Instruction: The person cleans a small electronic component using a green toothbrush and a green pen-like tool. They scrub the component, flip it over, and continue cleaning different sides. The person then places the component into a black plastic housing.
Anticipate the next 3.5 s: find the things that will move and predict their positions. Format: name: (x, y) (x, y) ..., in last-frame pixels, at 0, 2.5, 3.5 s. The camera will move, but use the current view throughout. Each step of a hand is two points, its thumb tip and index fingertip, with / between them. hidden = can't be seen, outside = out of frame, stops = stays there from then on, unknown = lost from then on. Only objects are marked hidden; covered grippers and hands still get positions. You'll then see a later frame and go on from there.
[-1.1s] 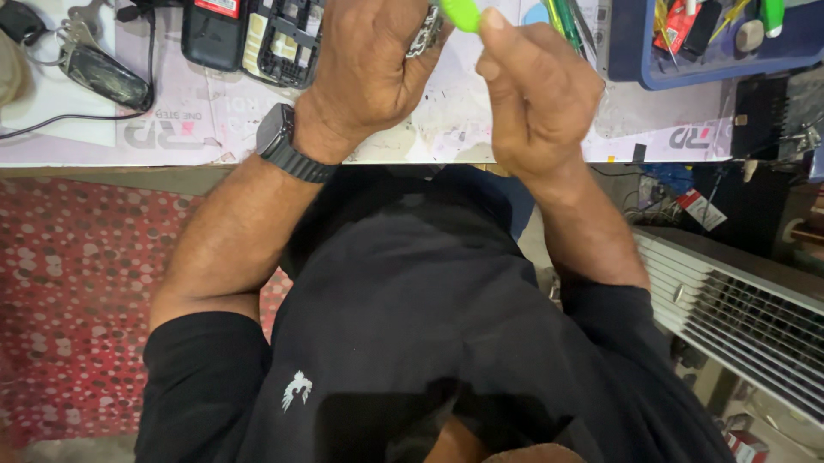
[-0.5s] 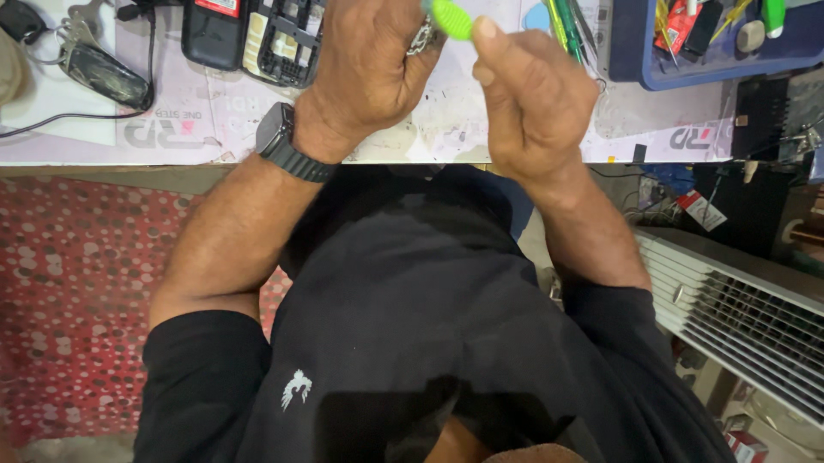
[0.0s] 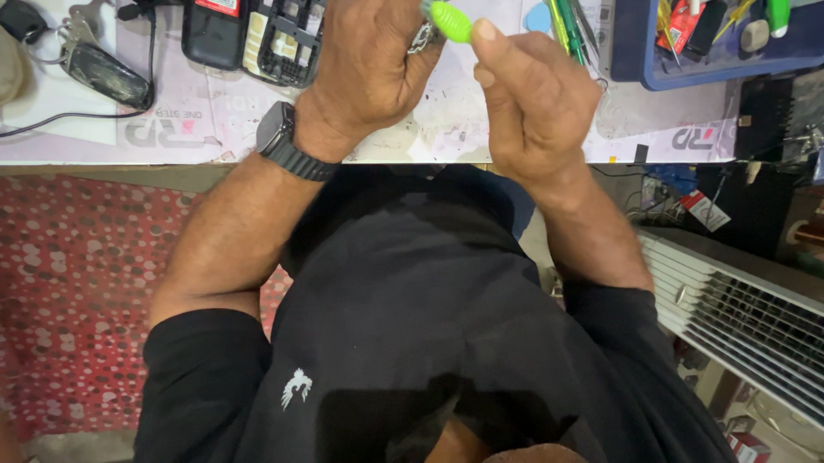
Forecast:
small phone circuit board: (422, 33) (418, 28) (422, 14)

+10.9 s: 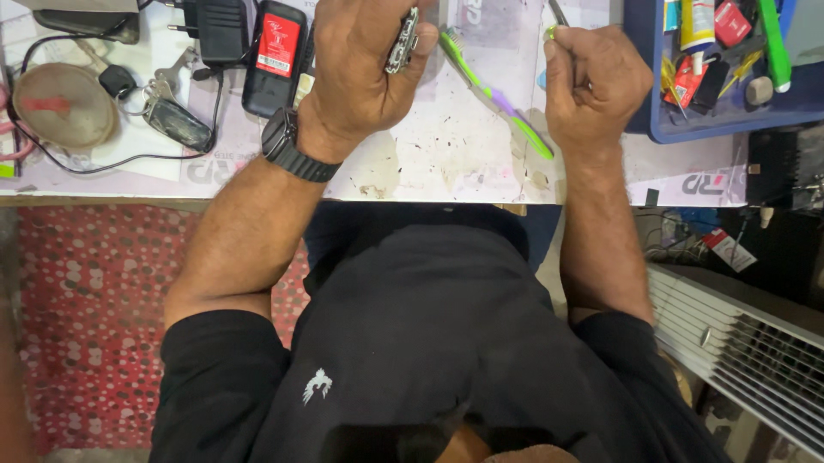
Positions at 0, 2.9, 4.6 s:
small phone circuit board: (403, 40) (398, 15) hidden
green utility knife: (774, 39) (763, 18) (590, 109)
left hand: (430, 28)/outside outside unknown
right hand: (547, 32)/(556, 27) (775, 41)/(782, 17) (592, 99)/(570, 98)

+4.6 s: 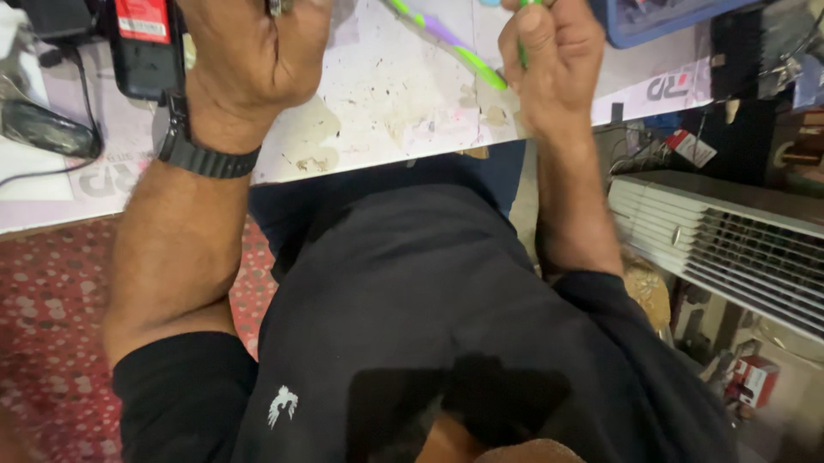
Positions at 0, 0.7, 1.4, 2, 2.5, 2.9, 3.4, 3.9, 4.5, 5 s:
green utility knife: (527, 26) (423, 22) (546, 142) (461, 144) (433, 129) (427, 115) (426, 104) (444, 130) (438, 121) (438, 119)
right hand: (532, 10)/(508, 13) (431, 40)/(443, 19) (529, 119)/(563, 31) (415, 120)/(433, 80) (385, 93)/(393, 51) (382, 81)/(387, 44) (367, 62)/(348, 6) (387, 75)/(368, 32) (388, 71)/(360, 28) (385, 66)/(359, 24)

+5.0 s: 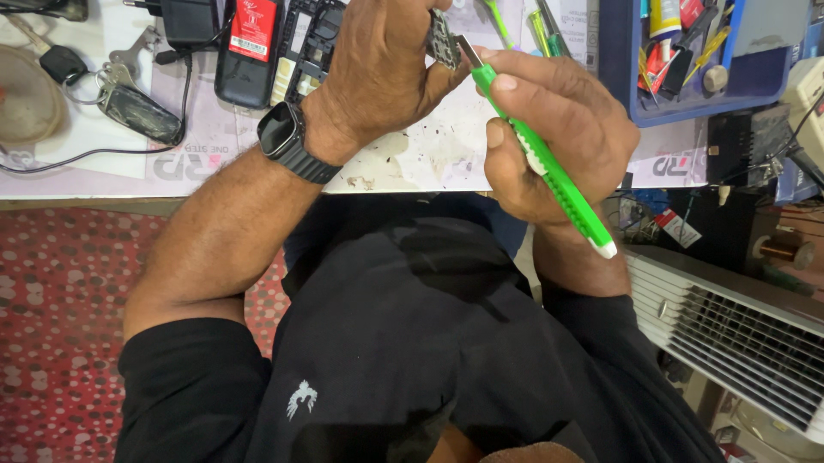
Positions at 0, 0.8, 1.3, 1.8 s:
small phone circuit board: (443, 39) (455, 47) (460, 47) (453, 21)
green utility knife: (539, 158) (576, 147) (591, 137) (573, 122)
left hand: (470, 62)/outside (479, 73)/outside (487, 79)/outside (486, 57)/outside
right hand: (498, 113)/(502, 81) (517, 103)/(519, 73) (532, 102)/(527, 71) (518, 78)/(514, 48)

